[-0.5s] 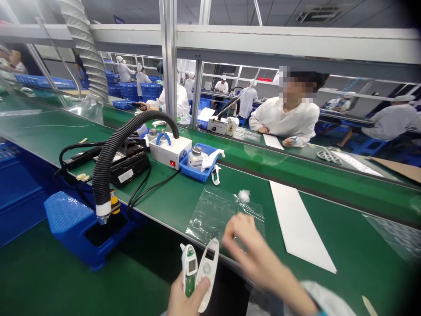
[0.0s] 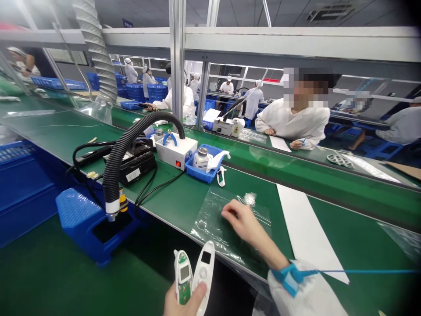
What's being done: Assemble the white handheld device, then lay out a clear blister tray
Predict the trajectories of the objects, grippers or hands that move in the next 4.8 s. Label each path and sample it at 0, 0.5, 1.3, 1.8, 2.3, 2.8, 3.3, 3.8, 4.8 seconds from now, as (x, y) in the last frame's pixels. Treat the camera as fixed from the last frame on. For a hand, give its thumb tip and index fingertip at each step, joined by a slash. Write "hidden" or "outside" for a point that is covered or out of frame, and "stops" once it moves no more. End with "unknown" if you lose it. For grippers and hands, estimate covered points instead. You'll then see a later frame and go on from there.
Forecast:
white device body with green circuit board: (181, 274) (166, 277) (186, 273) (137, 268) (88, 262) (97, 254) (97, 252) (118, 271) (151, 276)
white device front cover with buttons: (199, 274) (185, 274) (206, 273) (195, 271) (106, 243) (111, 241) (111, 237) (148, 263) (164, 279)
right hand: (225, 211)/(226, 215) (206, 223)/(207, 232) (214, 249)/(221, 260) (196, 259)/(195, 262) (106, 228)/(107, 244) (112, 229)/(111, 241) (112, 226)/(113, 237) (156, 247)/(142, 267) (165, 293)/(160, 265)

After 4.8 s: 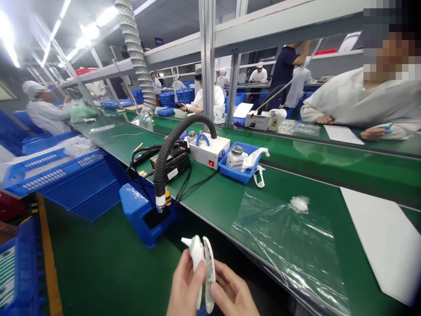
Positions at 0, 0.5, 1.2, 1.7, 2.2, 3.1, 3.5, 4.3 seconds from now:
white device body with green circuit board: (197, 266) (232, 268) outside hidden hidden hidden hidden hidden
white device front cover with buttons: (209, 272) (222, 268) (321, 277) outside (401, 271) (349, 290) (347, 290) (344, 289)
left hand: (205, 257)/(203, 247) (227, 261)/(223, 251) unknown
right hand: (212, 285)/(203, 258) (221, 286)/(212, 262) unknown

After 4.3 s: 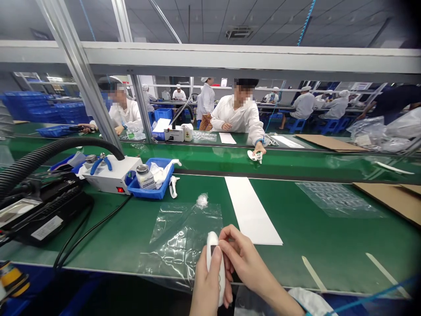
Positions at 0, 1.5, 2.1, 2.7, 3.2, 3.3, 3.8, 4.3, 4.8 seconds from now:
white device body with green circuit board: (214, 268) (198, 239) (192, 236) (230, 165) (226, 155) stops
white device front cover with buttons: (216, 268) (218, 267) (216, 265) (235, 168) hidden hidden hidden hidden hidden
clear plastic sheet: (182, 241) (182, 241) (182, 241) (182, 241) (189, 228) (190, 225) (186, 212) (198, 250) (247, 252)
small wad of peeled film: (202, 200) (202, 200) (202, 200) (202, 200) (202, 200) (202, 200) (198, 210) hidden hidden
left hand: (217, 244)/(224, 258) (217, 262)/(231, 259) (215, 259)/(227, 255) (201, 267)/(203, 253) unknown
right hand: (220, 238)/(221, 246) (213, 234)/(212, 239) (211, 232)/(211, 238) (241, 169)/(241, 169) (231, 185)/(231, 184) (227, 185)/(225, 186) (201, 205)/(193, 208) (219, 280)/(218, 234) (263, 237)/(250, 230)

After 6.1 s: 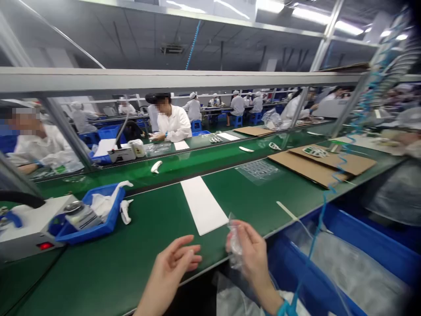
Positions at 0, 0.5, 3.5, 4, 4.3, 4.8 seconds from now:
clear plastic sheet: (236, 244) (318, 261) hidden hidden hidden hidden
clear blister tray: hidden hidden hidden hidden (153, 101) (149, 260)
left hand: (194, 248)/(195, 241) (173, 249)/(174, 245) unknown
right hand: (238, 226)/(231, 227) (312, 237)/(307, 235) unknown

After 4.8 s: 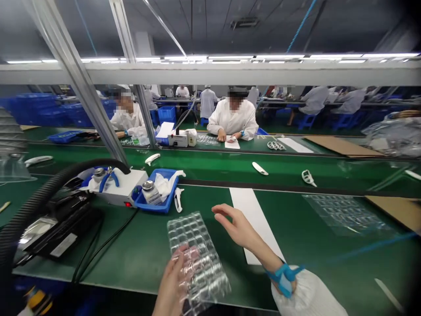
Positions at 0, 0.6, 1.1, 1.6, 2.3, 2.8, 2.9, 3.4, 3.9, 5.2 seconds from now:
clear blister tray: (198, 261) (190, 265) (191, 263) (190, 263) (192, 261) (190, 260) (189, 260) (193, 266) stops
left hand: (185, 247)/(189, 244) (186, 276)/(184, 269) (189, 276)/(186, 270) (203, 276)/(199, 292) (212, 255)/(209, 270) (203, 258)/(206, 272) (198, 263)/(204, 278) (200, 262)/(210, 250) (183, 260)/(192, 248) (167, 255)/(175, 254)
right hand: (216, 214)/(211, 211) (238, 256)/(236, 263) (227, 248)/(231, 263) (222, 250)/(226, 262) (233, 259)/(236, 265) (231, 257)/(225, 265) (228, 253)/(226, 262) (224, 248)/(227, 258) (217, 253)/(216, 251) (192, 227)/(199, 235)

